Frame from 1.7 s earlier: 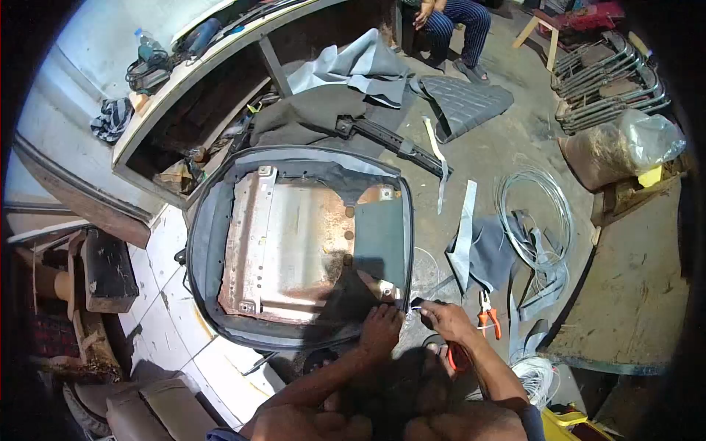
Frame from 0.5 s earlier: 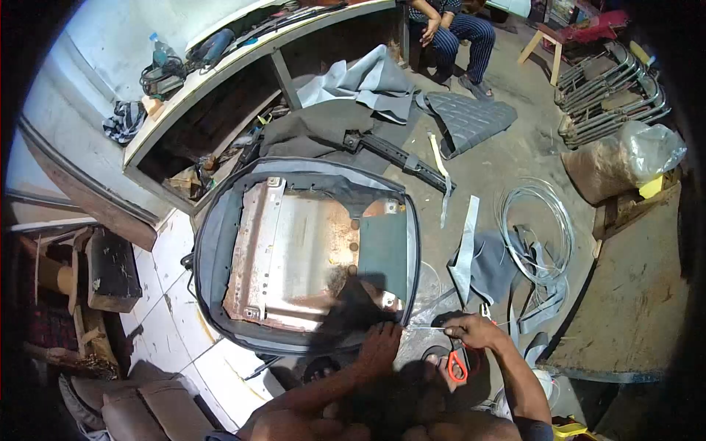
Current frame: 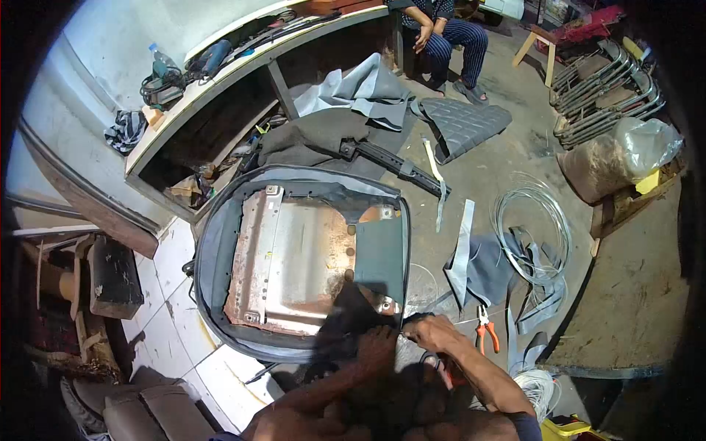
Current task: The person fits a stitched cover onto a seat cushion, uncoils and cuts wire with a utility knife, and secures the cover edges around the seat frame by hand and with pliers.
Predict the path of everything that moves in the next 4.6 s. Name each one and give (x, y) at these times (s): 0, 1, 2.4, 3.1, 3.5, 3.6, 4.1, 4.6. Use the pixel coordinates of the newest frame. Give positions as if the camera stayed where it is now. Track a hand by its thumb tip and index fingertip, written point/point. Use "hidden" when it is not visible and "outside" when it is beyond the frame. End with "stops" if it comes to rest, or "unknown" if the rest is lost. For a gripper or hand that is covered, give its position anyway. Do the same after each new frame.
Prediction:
seat cushion with grey cover: (301, 262) (301, 263) (301, 262) (303, 263) (302, 257) (302, 257) (308, 241) (307, 242)
cut length of thin wire: (425, 333) (419, 333) (408, 333) (414, 331) (431, 325) (431, 325) hidden hidden
left hand: (394, 346)/(393, 336) (391, 343)/(394, 332) (391, 341)/(393, 330) (394, 343)/(392, 334) (337, 241)/(338, 234) (320, 203)/(322, 191) (321, 172)/(317, 171) (319, 174)/(317, 175)
right hand: (417, 335)/(409, 332) (422, 334)/(420, 328) (404, 335)/(409, 335) (419, 332)/(416, 325) (428, 276)/(426, 268) (398, 245)/(396, 236) (330, 177)/(334, 170) (332, 173)/(338, 173)

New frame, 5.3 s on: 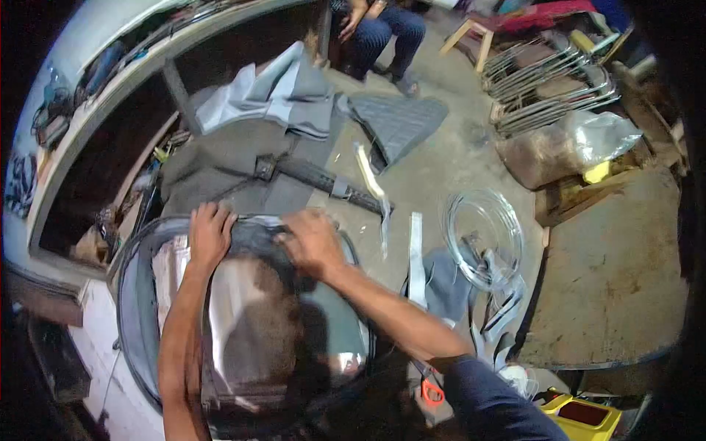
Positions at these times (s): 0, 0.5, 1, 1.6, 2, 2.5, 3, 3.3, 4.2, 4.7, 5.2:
seat cushion with grey cover: (245, 320) (255, 328) (255, 330) (251, 325) (249, 324) (250, 324) (252, 327) stops
left hand: (230, 219)/(226, 213) (365, 402)/(358, 390) (358, 389)/(358, 385) (362, 389)/(361, 382) (360, 388)/(361, 374) (358, 385)/(362, 373) (359, 385)/(365, 375) (360, 385)/(370, 371) (358, 383)/(361, 375) (355, 381)/(354, 376) (362, 387)/(362, 378)
right hand: (287, 241)/(286, 227) (398, 378)/(386, 368) (392, 362)/(379, 359) (402, 356)/(387, 356) (402, 370)/(387, 367) (398, 370)/(382, 368) (401, 367)/(386, 368) (397, 373)/(384, 368) (392, 368)/(383, 363) (381, 374)/(372, 371) (394, 366)/(383, 362)

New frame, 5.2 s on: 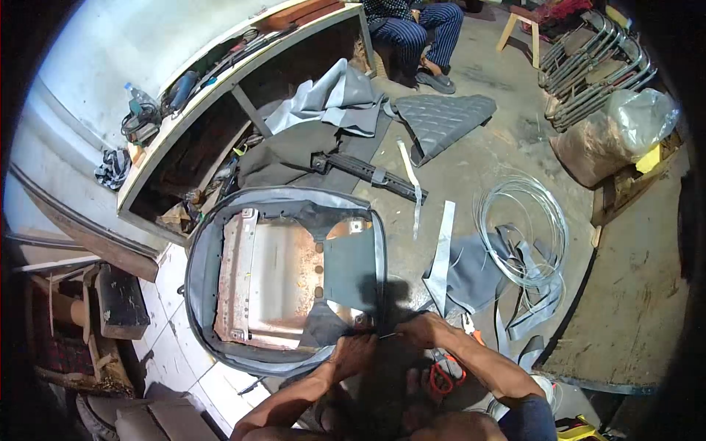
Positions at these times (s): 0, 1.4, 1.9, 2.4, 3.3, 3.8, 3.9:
seat cushion with grey cover: (286, 279) (283, 270) stops
left hand: (369, 349)/(372, 342) (340, 285)/(338, 281) (297, 190)/(295, 190) (297, 189)/(296, 190) (288, 193)/(288, 192) (300, 196)/(299, 198) (295, 198)/(295, 199)
right hand: (406, 339)/(398, 334) (398, 316)/(393, 307) (311, 190)/(313, 186) (319, 190)/(324, 190) (328, 197)/(330, 196) (329, 207)/(326, 204) (328, 203)/(326, 202)

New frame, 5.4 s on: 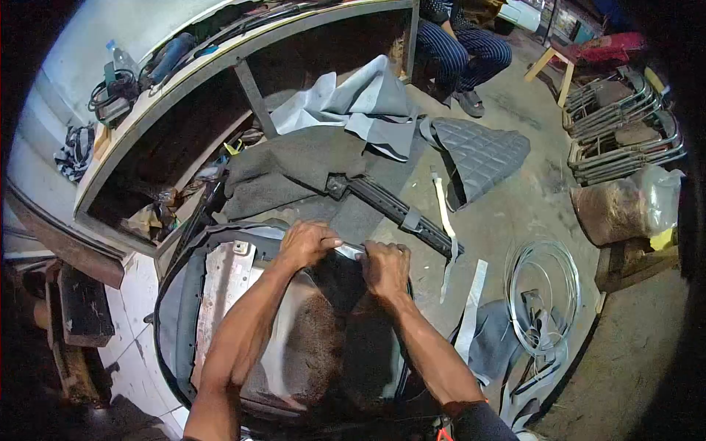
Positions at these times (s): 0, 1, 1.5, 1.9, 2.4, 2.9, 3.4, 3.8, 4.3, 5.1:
seat cushion with grey cover: (285, 331) (285, 334) (286, 334) (287, 334) (289, 333) (310, 321) (308, 320) (312, 316) (311, 313) (294, 328)
left hand: (337, 244)/(334, 241) (347, 252)/(347, 248) (340, 258)/(348, 255) (338, 249)/(341, 246) (340, 253)/(343, 250) (352, 253)/(352, 251) (348, 257)/(344, 254) (344, 252)/(338, 251) (358, 257)/(355, 255) (259, 234)/(251, 227)
right hand: (367, 255)/(369, 254) (374, 262)/(372, 255) (370, 262)/(369, 257) (374, 262)/(377, 259) (384, 266)/(383, 259) (380, 266)/(380, 260) (370, 266)/(370, 261) (378, 265)/(382, 261) (375, 263)/(379, 260) (383, 264)/(385, 262)

